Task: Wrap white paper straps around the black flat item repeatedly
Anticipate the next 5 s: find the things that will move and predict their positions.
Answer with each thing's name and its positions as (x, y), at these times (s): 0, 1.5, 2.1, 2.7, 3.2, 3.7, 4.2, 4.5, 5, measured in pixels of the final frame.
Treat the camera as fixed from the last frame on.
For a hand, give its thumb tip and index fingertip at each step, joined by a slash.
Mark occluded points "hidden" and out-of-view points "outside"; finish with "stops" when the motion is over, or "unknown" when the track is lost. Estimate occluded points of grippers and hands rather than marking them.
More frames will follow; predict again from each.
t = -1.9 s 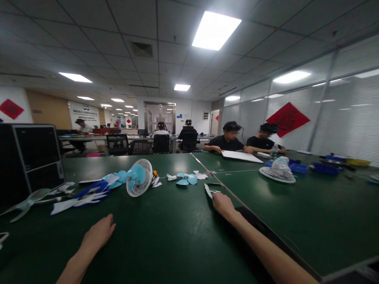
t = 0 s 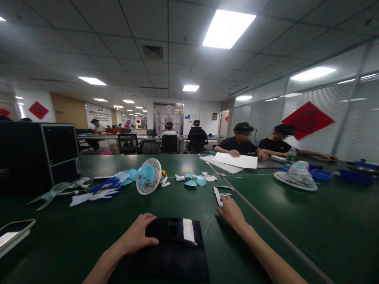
black flat monitor base: (171, 251) (172, 234) stops
white paper strap: (219, 197) (170, 223) (166, 224) (166, 242) stops
left hand: (157, 240)/(157, 216) (140, 202)/(146, 207) (150, 221)/(150, 225) (150, 244)/(147, 245) (149, 244)/(146, 244) (153, 244)/(166, 246) (153, 244)/(165, 244) stops
right hand: (217, 206)/(218, 202) (202, 227)/(200, 229) (196, 231)/(192, 228) (194, 239)/(192, 238) (194, 240)/(192, 238) (193, 240)/(190, 242) (168, 252)/(165, 246) (166, 255)/(164, 242) (166, 279)/(164, 263)

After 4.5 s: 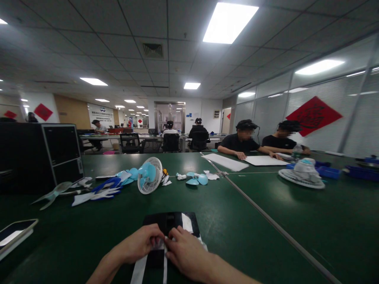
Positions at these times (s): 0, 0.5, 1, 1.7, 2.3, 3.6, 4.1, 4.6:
black flat monitor base: (171, 227) (171, 227) (171, 227) (171, 227) (171, 227) (168, 237) (171, 241) (247, 240)
white paper strap: (165, 246) (165, 243) (164, 244) (165, 244) (166, 243) (166, 243) (169, 244) (234, 228)
left hand: (155, 245)/(166, 244) (154, 245)/(166, 243) (153, 245)/(166, 243) (153, 248)/(164, 244) (150, 247)/(154, 248) (125, 219)/(122, 214) stops
right hand: (167, 256)/(165, 243) (167, 280)/(165, 264) (166, 273)/(163, 253) (167, 281)/(161, 258) (188, 249)/(181, 252) (176, 224)/(172, 216) (175, 221)/(174, 218) (251, 220)/(250, 219)

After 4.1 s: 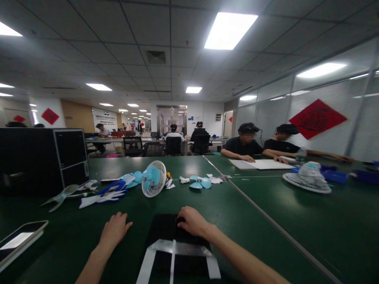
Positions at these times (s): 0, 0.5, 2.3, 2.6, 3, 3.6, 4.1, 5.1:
black flat monitor base: (176, 245) (251, 244) (288, 257) (288, 257) (288, 257) (279, 256) (260, 263) (189, 252)
white paper strap: (174, 248) (239, 233) hidden (246, 192) (222, 196) (223, 204) (223, 204) (222, 199)
left hand: (130, 223)/(127, 217) (130, 225)/(126, 219) (130, 225)/(127, 218) (130, 225)/(127, 218) (130, 224)/(128, 217) (130, 225)/(128, 218) (131, 223)/(128, 218) (168, 249)/(168, 223)
right hand: (179, 225)/(178, 222) (256, 224)/(254, 224) unknown

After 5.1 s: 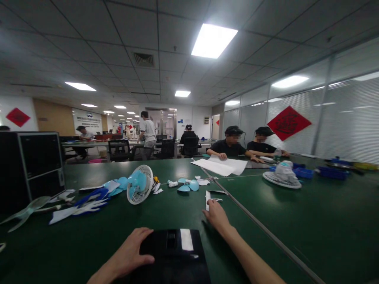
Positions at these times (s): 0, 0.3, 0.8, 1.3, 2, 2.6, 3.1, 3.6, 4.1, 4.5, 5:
black flat monitor base: (172, 259) (172, 252) (166, 248) (161, 241) stops
white paper strap: (208, 200) (209, 200) (214, 194) (204, 188) (160, 224) (159, 229) (160, 251) (161, 249) (161, 249) (159, 251) (159, 255)
left hand: (153, 259)/(153, 230) (149, 251)/(147, 228) (148, 245)/(145, 225) (143, 232)/(142, 219) (138, 218)/(145, 223) (141, 231)/(142, 234) (143, 254)/(141, 257) (143, 252)/(142, 255) (145, 254)/(157, 256) (146, 254)/(158, 257) (148, 253)/(158, 256)
right hand: (204, 210)/(205, 205) (207, 211)/(209, 208) (219, 204)/(217, 205) (210, 194)/(207, 193) (187, 230)/(184, 229) (187, 228)/(186, 229) (189, 245)/(187, 244) (189, 246)/(187, 242) (189, 246)/(186, 245) (166, 266)/(161, 265) (159, 266)/(156, 253)

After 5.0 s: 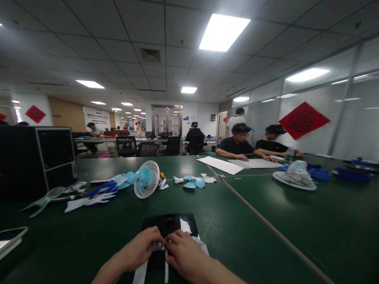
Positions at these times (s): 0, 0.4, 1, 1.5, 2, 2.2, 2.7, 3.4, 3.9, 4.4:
black flat monitor base: (170, 229) (170, 229) (170, 229) (170, 229) (170, 229) (170, 229) (170, 229) (170, 229) (170, 229) (166, 241)
left hand: (155, 246)/(164, 249) (160, 245)/(167, 249) (161, 246)/(166, 252) (159, 247)/(167, 250) (160, 246)/(166, 249) (158, 246)/(166, 251) (152, 248)/(158, 248) (144, 249)/(152, 248) (134, 229)/(137, 229) (120, 224)/(120, 219)
right hand: (166, 260)/(163, 247) (166, 264)/(164, 252) (166, 277)/(165, 266) outside/(165, 282) (168, 271)/(160, 254) (168, 271)/(161, 254) (189, 244)/(187, 253) (198, 244)/(193, 247) (196, 236)/(192, 238) (175, 225)/(171, 217)

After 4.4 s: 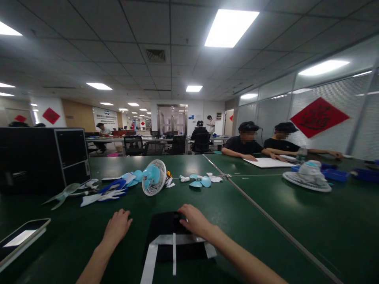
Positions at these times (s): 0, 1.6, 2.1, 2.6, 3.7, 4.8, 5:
black flat monitor base: (175, 236) (266, 250) (266, 250) (266, 250) (262, 248) (180, 255) (178, 254)
white paper strap: (175, 239) (252, 237) (252, 237) hidden (224, 203) stops
left hand: (130, 220)/(130, 215) (130, 220)/(130, 215) (131, 220)/(130, 215) (130, 220)/(130, 215) (130, 221)/(130, 215) (153, 219)/(153, 214) (163, 240)/(164, 220)
right hand: (182, 222)/(178, 214) (288, 269)/(292, 276) unknown

